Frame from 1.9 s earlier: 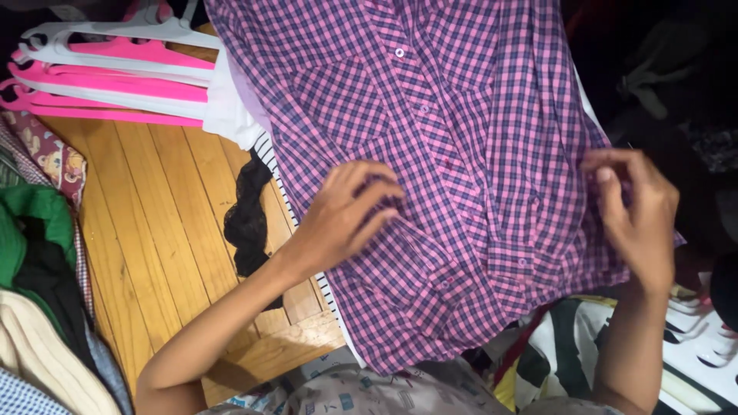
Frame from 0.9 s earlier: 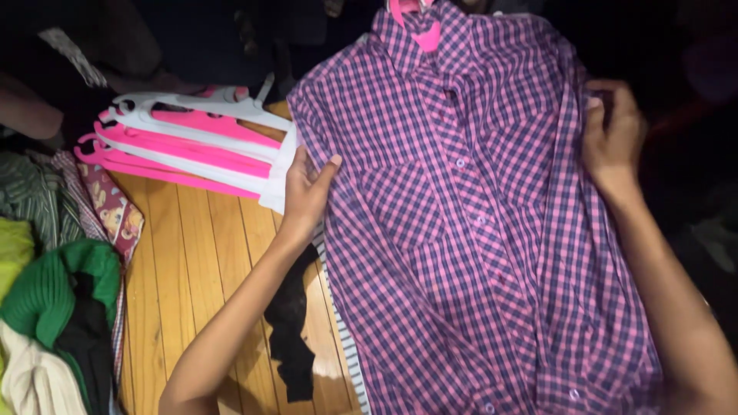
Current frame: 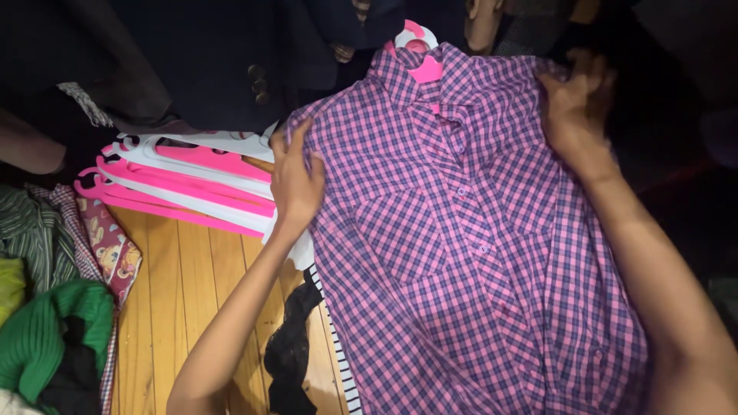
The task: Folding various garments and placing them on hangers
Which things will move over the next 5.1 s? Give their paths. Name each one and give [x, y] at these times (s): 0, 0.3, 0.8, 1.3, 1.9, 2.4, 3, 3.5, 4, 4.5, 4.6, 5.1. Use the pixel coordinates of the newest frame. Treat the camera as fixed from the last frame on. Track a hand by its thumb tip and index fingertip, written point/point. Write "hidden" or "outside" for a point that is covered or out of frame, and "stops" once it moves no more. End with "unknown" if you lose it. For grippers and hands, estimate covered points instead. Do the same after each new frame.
left hand: [312, 154]/[307, 119] [387, 169]/[375, 151] [422, 124]/[439, 103] [421, 127]/[440, 118] [430, 144]/[435, 97] [382, 205]/[346, 161] [348, 232]/[326, 190] [266, 291]/[237, 236] [128, 384]/[73, 334] outside outside outside
right hand: [552, 90]/[536, 72] [463, 133]/[448, 103] [463, 111]/[468, 114] [460, 92]/[473, 110] [468, 113]/[456, 118] [431, 206]/[434, 167] [425, 211]/[428, 178] [324, 265]/[319, 220] [223, 339]/[200, 300] [67, 414]/[39, 382] outside outside

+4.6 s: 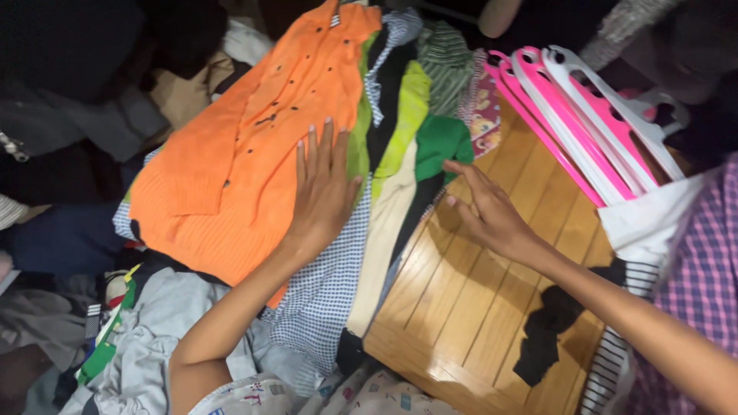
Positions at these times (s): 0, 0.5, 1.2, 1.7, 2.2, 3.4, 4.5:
orange zip-up cardigan: [254, 150] [254, 150] [262, 146] [259, 142] [257, 145] [280, 164] [398, 209]
left hand: [359, 182]/[344, 132] [296, 187]/[290, 153] [319, 203]/[291, 154] [290, 167]/[287, 146] [321, 164]/[298, 134] [342, 201]/[349, 159] [499, 281]/[522, 246]
right hand: [451, 202]/[444, 163] [377, 150]/[363, 120] [334, 108]/[339, 91] [347, 105]/[347, 90] [343, 120]/[335, 112] [339, 81]/[334, 91] [500, 157]/[507, 119]

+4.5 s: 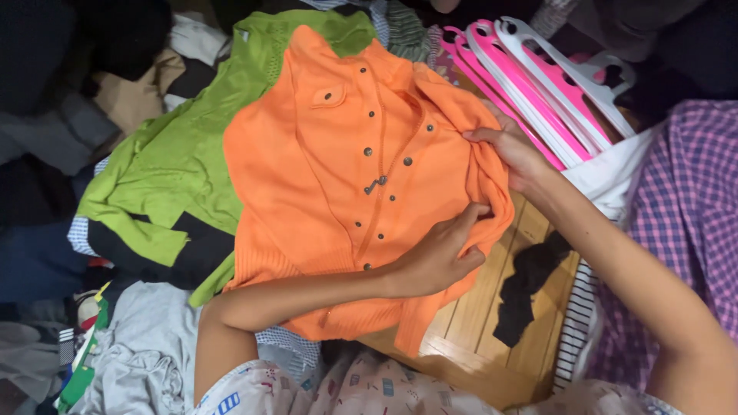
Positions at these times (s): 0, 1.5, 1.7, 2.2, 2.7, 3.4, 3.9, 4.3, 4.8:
orange zip-up cardigan: [369, 196] [469, 246] [470, 247] [472, 252] [469, 245] [472, 245] [470, 247] [471, 248] [476, 243]
white plastic hanger: [577, 75] [577, 75] [577, 75] [577, 75] [577, 75] [536, 83] [511, 79] [500, 99] [585, 143]
left hand: [472, 254]/[490, 218] [453, 163]/[449, 111] [431, 124]/[451, 111] [411, 125]/[413, 137] [450, 165]/[447, 127] [443, 164]/[439, 133] [444, 170]/[434, 145] [446, 165]/[433, 155] [455, 138]/[468, 130]
right hand: [463, 133]/[467, 95] [559, 207]/[578, 165] [557, 209]/[543, 177] [564, 196]/[562, 205] [605, 115]/[614, 106] [588, 117]/[591, 107] [557, 96]/[565, 78] [546, 128]/[554, 107] [627, 166]/[643, 152]

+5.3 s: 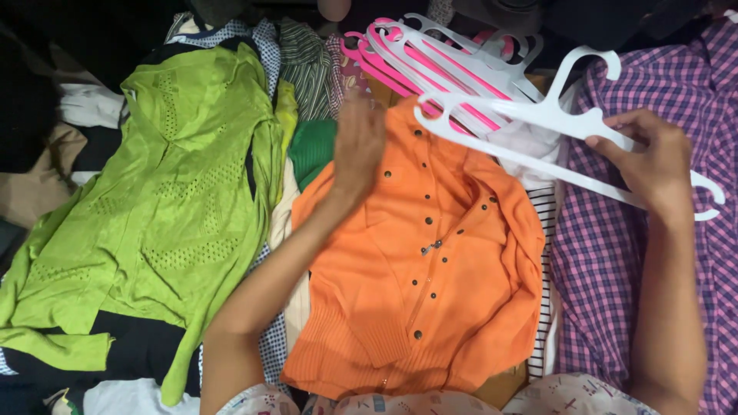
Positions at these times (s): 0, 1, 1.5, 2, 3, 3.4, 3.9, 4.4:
white plastic hanger: [551, 123] [546, 135] [516, 142] [484, 139] [488, 143] [491, 143] [469, 111] [466, 100]
left hand: [369, 120]/[376, 104] [396, 152]/[401, 134] [395, 163]/[423, 118] [435, 204]/[461, 149] [443, 195]/[447, 175] [407, 162]/[388, 149] [378, 140]/[362, 139] [374, 132]/[360, 139]
right hand: [591, 139]/[606, 122] [581, 149]/[595, 131] [552, 161]/[564, 137] [514, 154]/[528, 138] [501, 160]/[515, 140] [500, 164]/[515, 141] [483, 183]/[487, 185] [477, 209]/[466, 191]

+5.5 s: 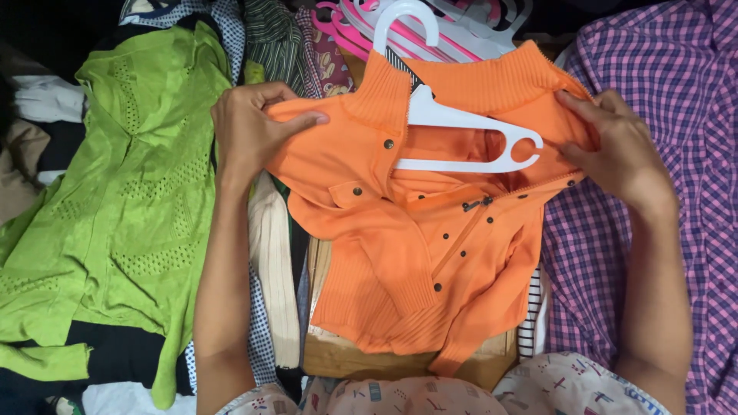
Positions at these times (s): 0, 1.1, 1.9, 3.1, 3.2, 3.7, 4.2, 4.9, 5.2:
orange zip-up cardigan: [427, 213] [411, 197] [410, 212] [418, 231] stops
white plastic hanger: [421, 113] [423, 59] [418, 62] [402, 81] stops
left hand: [328, 111]/[289, 120] [348, 78]/[318, 80] [332, 88]/[320, 72] [428, 243]/[429, 244] [421, 254]/[430, 251] [434, 245]/[432, 242] [435, 224]/[427, 217] [417, 195]/[414, 190] [424, 196]/[419, 186]
right hand: [563, 148]/[565, 91] [485, 171]/[487, 109] [422, 320]/[411, 307] [454, 263]/[452, 255] [457, 264]/[455, 256] [447, 280]/[450, 261] [444, 289]/[446, 265] [434, 302]/[447, 276] [435, 305]/[445, 276]

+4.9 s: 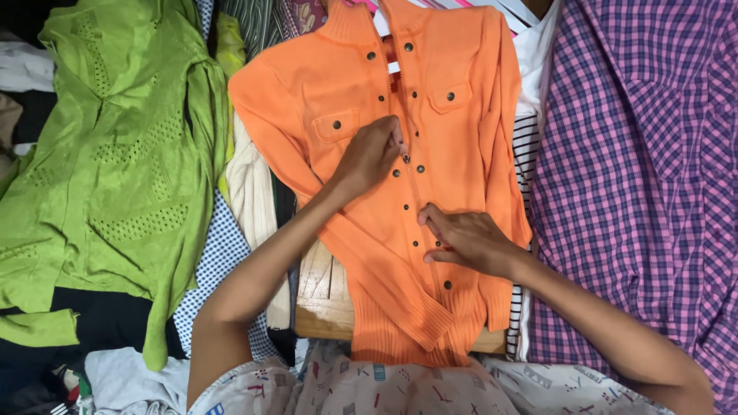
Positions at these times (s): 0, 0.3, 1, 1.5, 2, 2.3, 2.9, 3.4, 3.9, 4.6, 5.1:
orange zip-up cardigan: [404, 187] [403, 188] [402, 187] [404, 205] [400, 212] [392, 218] [397, 284] [399, 217] [400, 211] [416, 217] outside
white plastic hanger: [382, 28] [382, 28] [382, 28] [382, 28] [382, 28] [382, 28] [388, 133] [376, 112] [376, 112] [419, 150] outside
left hand: [402, 152]/[399, 146] [409, 151]/[403, 140] [350, 277]/[383, 254] [368, 292]/[411, 303] [343, 299]/[381, 299] [331, 313]/[370, 294] [342, 346]/[368, 329] [291, 187]/[284, 170] [306, 186]/[304, 168] [261, 221]/[267, 210] [553, 213]/[542, 198]
right hand: [421, 260]/[434, 232] [422, 262]/[431, 233] [504, 242]/[519, 231] [530, 239]/[551, 216] [516, 355]/[464, 284] [521, 295]/[496, 287] [513, 348]/[502, 342] [486, 162]/[485, 129] [462, 156]/[484, 129] [545, 168]/[571, 151] outside

